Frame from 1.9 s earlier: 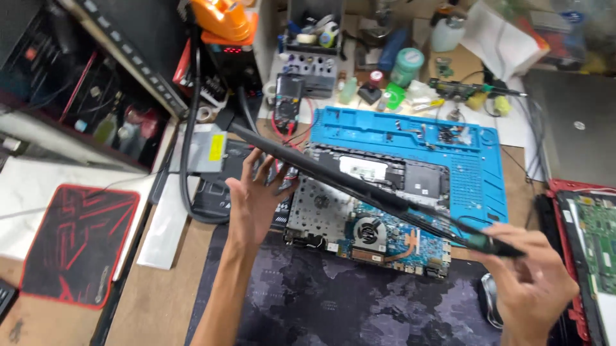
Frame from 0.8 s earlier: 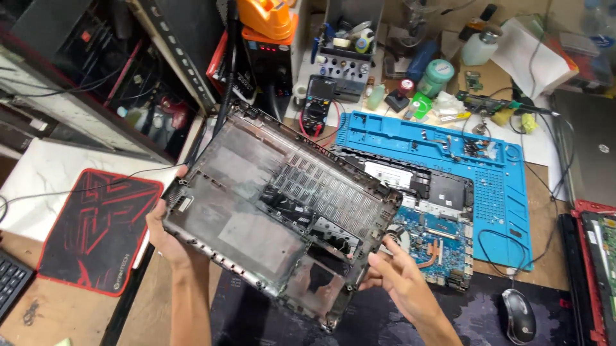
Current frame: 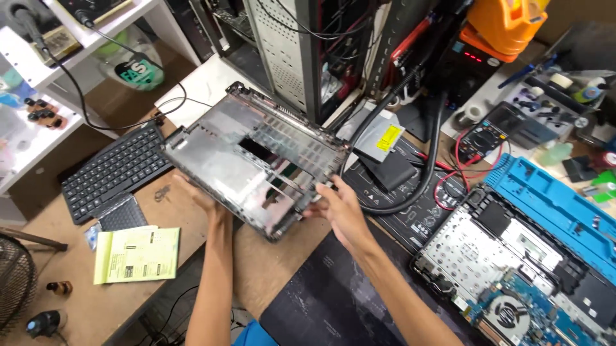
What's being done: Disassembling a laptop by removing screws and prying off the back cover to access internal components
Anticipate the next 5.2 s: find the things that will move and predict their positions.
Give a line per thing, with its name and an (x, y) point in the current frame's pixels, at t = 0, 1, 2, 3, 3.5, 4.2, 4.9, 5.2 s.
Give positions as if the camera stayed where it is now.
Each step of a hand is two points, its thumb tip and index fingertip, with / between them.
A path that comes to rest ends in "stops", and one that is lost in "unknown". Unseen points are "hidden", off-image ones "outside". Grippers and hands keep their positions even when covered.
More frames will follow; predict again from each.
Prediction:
black laptop bottom cover with silver lining: (258, 161) (237, 141) (287, 162) stops
opened laptop with blue motherboard: (520, 284) (520, 284) (530, 312) (532, 313) (541, 304) (522, 293) (529, 315) (525, 311)
left hand: (176, 180)/(194, 169) (211, 177)/(192, 164) (422, 264)/(432, 260) (466, 344)/outside (479, 334)/(465, 295) (512, 222)/(504, 216) (571, 258)/(549, 260) (564, 256)/(546, 260)
right hand: (316, 185)/(317, 174) (339, 218)/(333, 200) (541, 270)/(553, 248) (572, 273)/(584, 278) outside outside outside outside

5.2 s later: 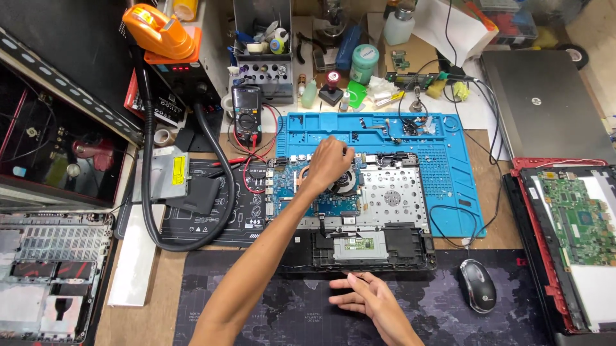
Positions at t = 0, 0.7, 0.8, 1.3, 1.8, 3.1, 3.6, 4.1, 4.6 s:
left hand: (350, 153)/(341, 165) (352, 162)/(351, 149) (348, 163)/(348, 146) (271, 176)/(269, 161) (274, 199)/(267, 179) (260, 184)/(268, 173) (256, 187)/(255, 186) (259, 184)/(270, 170) (274, 174)/(275, 158)
right hand: (348, 274)/(342, 278) (350, 270)/(338, 273) (351, 273)/(337, 276) (399, 215)/(399, 201) (402, 198)/(419, 182) (400, 199)/(417, 188) stops

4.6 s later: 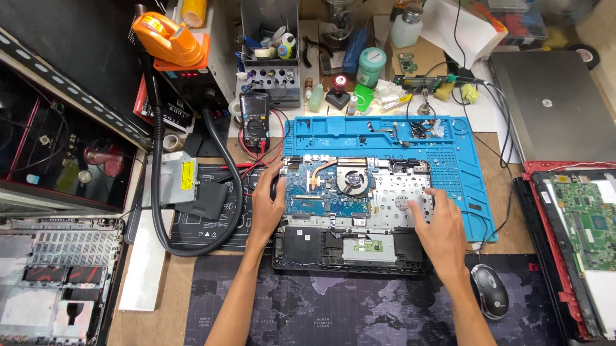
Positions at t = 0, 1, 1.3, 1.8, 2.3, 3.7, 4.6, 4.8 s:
dark precision screwdriver: hidden hidden hidden hidden hidden (350, 133) (362, 175) (359, 172)
right hand: (410, 202)/(428, 191) (410, 200)/(428, 191) (402, 202)/(422, 185) (349, 184)/(353, 164) (314, 170)/(313, 161) (350, 124)/(346, 101) (367, 169)/(380, 156) (359, 168)/(374, 154)

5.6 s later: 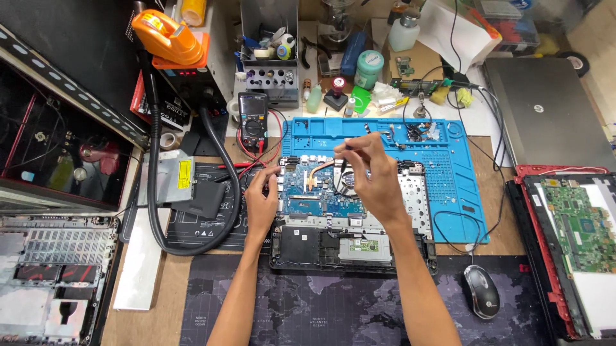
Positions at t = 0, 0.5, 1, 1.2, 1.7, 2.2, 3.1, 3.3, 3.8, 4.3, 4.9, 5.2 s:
dark precision screwdriver: (344, 167) (345, 170) (342, 165) (346, 166) (347, 165) (347, 167) (347, 169) (346, 168) (347, 168) (347, 167) (353, 158) (391, 138)
left hand: (273, 177)/(281, 168) (273, 176)/(282, 167) (274, 176)/(282, 168) (273, 177)/(281, 167) (308, 184)/(314, 178) (334, 195)/(333, 188) (334, 198)/(336, 190) (334, 198)/(336, 190) (334, 198)/(335, 190) (334, 198)/(335, 191) (331, 190)/(331, 191) (332, 189)/(330, 189)
right hand: (343, 154)/(344, 147) (344, 160)/(356, 153) (332, 156)/(345, 141) (345, 158)/(351, 148) (341, 163)/(349, 149) (350, 163)/(354, 153) (347, 166)/(354, 151) (344, 167)/(352, 149) (344, 168)/(354, 151) (351, 163)/(355, 149) (349, 160)/(346, 144) (384, 146)/(375, 144)

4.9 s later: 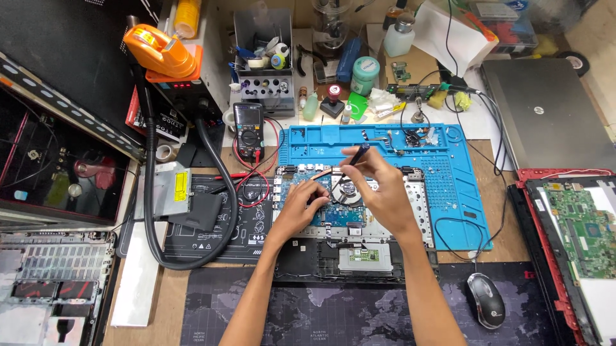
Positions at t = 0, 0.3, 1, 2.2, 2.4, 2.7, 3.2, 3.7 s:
dark precision screwdriver: (349, 167) (388, 145) (441, 165) stops
left hand: (329, 198)/(329, 199) (329, 197)/(328, 197) (331, 199)/(327, 201) (335, 175)/(329, 177) (351, 162)/(346, 162) (367, 152)/(366, 153) (369, 150)/(368, 151) (359, 154)/(371, 153)
right hand: (344, 170)/(342, 152) (381, 153)/(371, 151) (445, 177)/(443, 171) (443, 177)/(445, 170) (442, 176)/(444, 170) stops

